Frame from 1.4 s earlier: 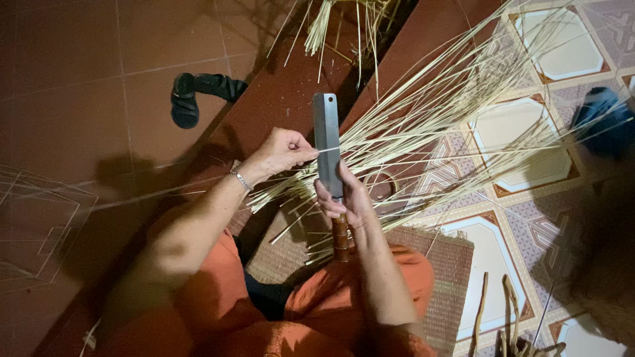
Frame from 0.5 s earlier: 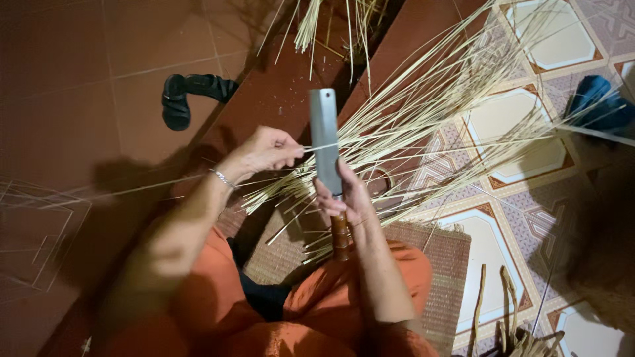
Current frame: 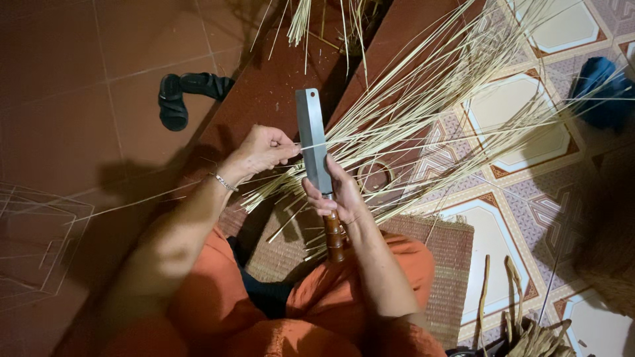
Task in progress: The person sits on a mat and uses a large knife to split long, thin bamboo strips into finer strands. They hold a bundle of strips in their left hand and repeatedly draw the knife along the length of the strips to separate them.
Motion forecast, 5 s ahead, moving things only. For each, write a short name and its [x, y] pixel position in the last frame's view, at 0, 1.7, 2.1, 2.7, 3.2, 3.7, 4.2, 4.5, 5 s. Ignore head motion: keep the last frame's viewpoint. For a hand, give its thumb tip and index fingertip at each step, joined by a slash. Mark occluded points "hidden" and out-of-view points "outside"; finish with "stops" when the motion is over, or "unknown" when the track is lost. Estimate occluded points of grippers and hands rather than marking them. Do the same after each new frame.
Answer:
large knife with wooden handle: [319, 171] [273, 204] [272, 211] [354, 171] [447, 145] [338, 130] [411, 133] [426, 157] [391, 172]
long thin bamboo strip: [305, 148] hidden [241, 89] [291, 63] [275, 92] [245, 100] [297, 208] [346, 171] [308, 159]
right hand: [330, 154]/[304, 171] [277, 193]/[262, 201] [269, 202]/[265, 207] [361, 185]/[347, 169] [416, 148]/[429, 127] [323, 146]/[320, 125] [394, 121]/[383, 123] [439, 128]/[432, 121] [416, 153]/[385, 153]

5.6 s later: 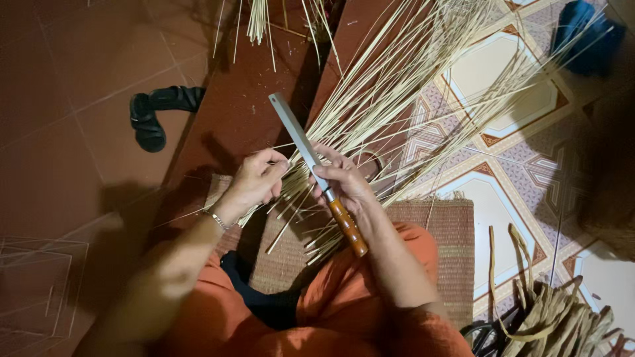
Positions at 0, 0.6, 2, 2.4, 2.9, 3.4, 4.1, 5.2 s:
large knife with wooden handle: [314, 169] [306, 172] [368, 151] [316, 162] [330, 155] [310, 162] [338, 152] [310, 162]
long thin bamboo strip: [292, 161] [294, 172] [267, 154] [299, 166] [287, 165] [284, 162] [257, 165] [290, 162]
left hand: [286, 166]/[287, 167] [289, 173]/[286, 173] [251, 165]/[256, 153] [293, 167]/[294, 162] [274, 173]/[277, 174] [270, 170]/[274, 164] [237, 174]/[240, 173] [283, 167]/[284, 167]
right hand: [315, 169]/[311, 143] [307, 173]/[306, 157] [367, 151]/[372, 141] [317, 164]/[322, 149] [331, 158]/[334, 144] [311, 167]/[317, 152] [337, 153]/[344, 140] [312, 169]/[318, 152]

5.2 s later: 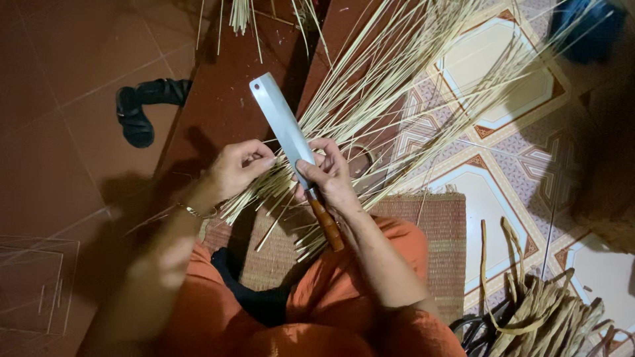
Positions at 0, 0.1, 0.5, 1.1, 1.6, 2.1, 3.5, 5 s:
large knife with wooden handle: [299, 157] [305, 155] [330, 143] [305, 156] [330, 145] [318, 152] [416, 139] [320, 146]
long thin bamboo strip: [278, 158] [277, 157] [249, 159] [274, 159] [258, 163] [274, 160] [245, 148] [255, 131]
left hand: [271, 163]/[273, 162] [270, 162]/[268, 161] [227, 167]/[226, 168] [265, 166]/[264, 165] [240, 172]/[240, 174] [259, 167]/[261, 166] [197, 162]/[197, 161] [240, 147]/[242, 143]
right hand: [300, 164]/[307, 146] [307, 160]/[314, 144] [331, 148]/[338, 135] [307, 162]/[312, 145] [332, 149]/[338, 135] [320, 156]/[327, 142] [418, 131]/[425, 123] [322, 153]/[317, 123]

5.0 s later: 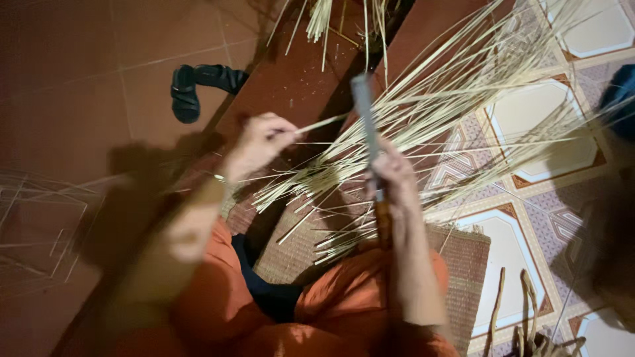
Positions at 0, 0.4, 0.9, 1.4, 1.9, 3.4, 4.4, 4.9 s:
large knife with wooden handle: [373, 154] [379, 153] [374, 155] [389, 150] [376, 153] [267, 201] [266, 212] [301, 195]
long thin bamboo strip: [313, 126] [307, 160] [310, 161] [303, 172] [312, 165] [210, 231] [197, 235] [213, 238]
left hand: [293, 138]/[295, 135] [291, 160]/[296, 165] [297, 170]/[299, 172] [291, 177]/[296, 175] [303, 169]/[306, 166] [169, 259]/[168, 256] [152, 259]/[156, 256] [150, 275]/[151, 272]
right hand: [374, 160]/[374, 131] [380, 150]/[378, 136] [371, 152]/[369, 132] [384, 146]/[385, 137] [378, 153]/[376, 138] [272, 205]/[273, 195] [273, 214]/[273, 202] [301, 196]/[304, 187]

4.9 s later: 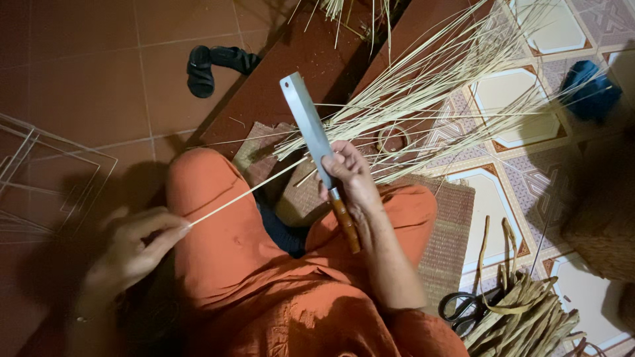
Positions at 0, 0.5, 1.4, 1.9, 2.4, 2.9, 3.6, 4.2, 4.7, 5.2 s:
large knife with wooden handle: [320, 159] [283, 177] [319, 166] [292, 167] [319, 160] [294, 169] [349, 153] [369, 156] [424, 151] [471, 162]
long thin bamboo strip: [243, 195] [246, 184] [255, 190] [275, 179] [262, 188] [272, 182] [266, 182] [293, 179] [268, 184] [247, 145]
left hand: [188, 228]/[187, 226] [229, 195]/[229, 189] [216, 207]/[214, 206] [264, 187]/[263, 183] [229, 207]/[229, 206] [256, 197]/[258, 189] [229, 199]/[228, 198] [255, 189]/[255, 187] [217, 197]/[217, 197] [197, 158]/[193, 159]
right hand: [321, 159]/[322, 152] [286, 181]/[287, 167] [324, 165]/[325, 162] [301, 171]/[302, 166] [324, 161]/[326, 160] [303, 172]/[306, 168] [352, 154]/[356, 149] [372, 159]/[374, 155] [429, 150]/[432, 144] [484, 154]/[479, 153]

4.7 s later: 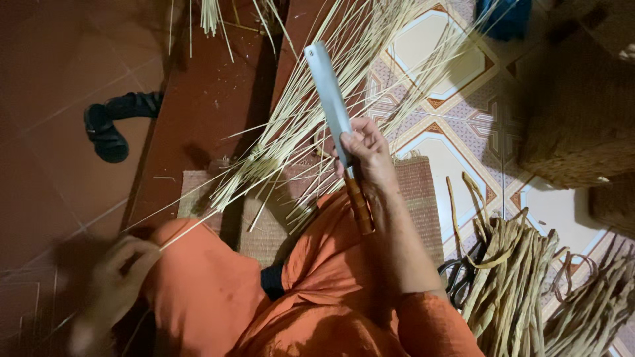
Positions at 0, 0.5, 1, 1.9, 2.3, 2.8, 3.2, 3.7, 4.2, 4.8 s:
large knife with wooden handle: [340, 136] [397, 127] [385, 125] [409, 119] [408, 111] [353, 103] [353, 89] [289, 121] [276, 125] [284, 120]
long thin bamboo strip: [196, 225] [174, 187] [269, 72] [343, 91] [365, 97] [335, 88] [264, 115] [247, 123] [250, 129] [257, 129]
left hand: [154, 255]/[155, 254] [121, 221]/[119, 223] [252, 90]/[256, 81] [330, 119]/[328, 110] [352, 108]/[352, 111] [324, 95]/[328, 90] [250, 129]/[254, 130] [232, 136]/[232, 133] [240, 139]/[239, 135] [249, 136]/[248, 135]
right hand: [343, 134]/[345, 127] [406, 115]/[401, 116] [396, 116]/[391, 118] [420, 111]/[415, 113] [415, 105]/[412, 101] [360, 99]/[351, 84] [353, 79]/[352, 68] [290, 111]/[284, 105] [280, 121]/[277, 120] [288, 115]/[288, 114]

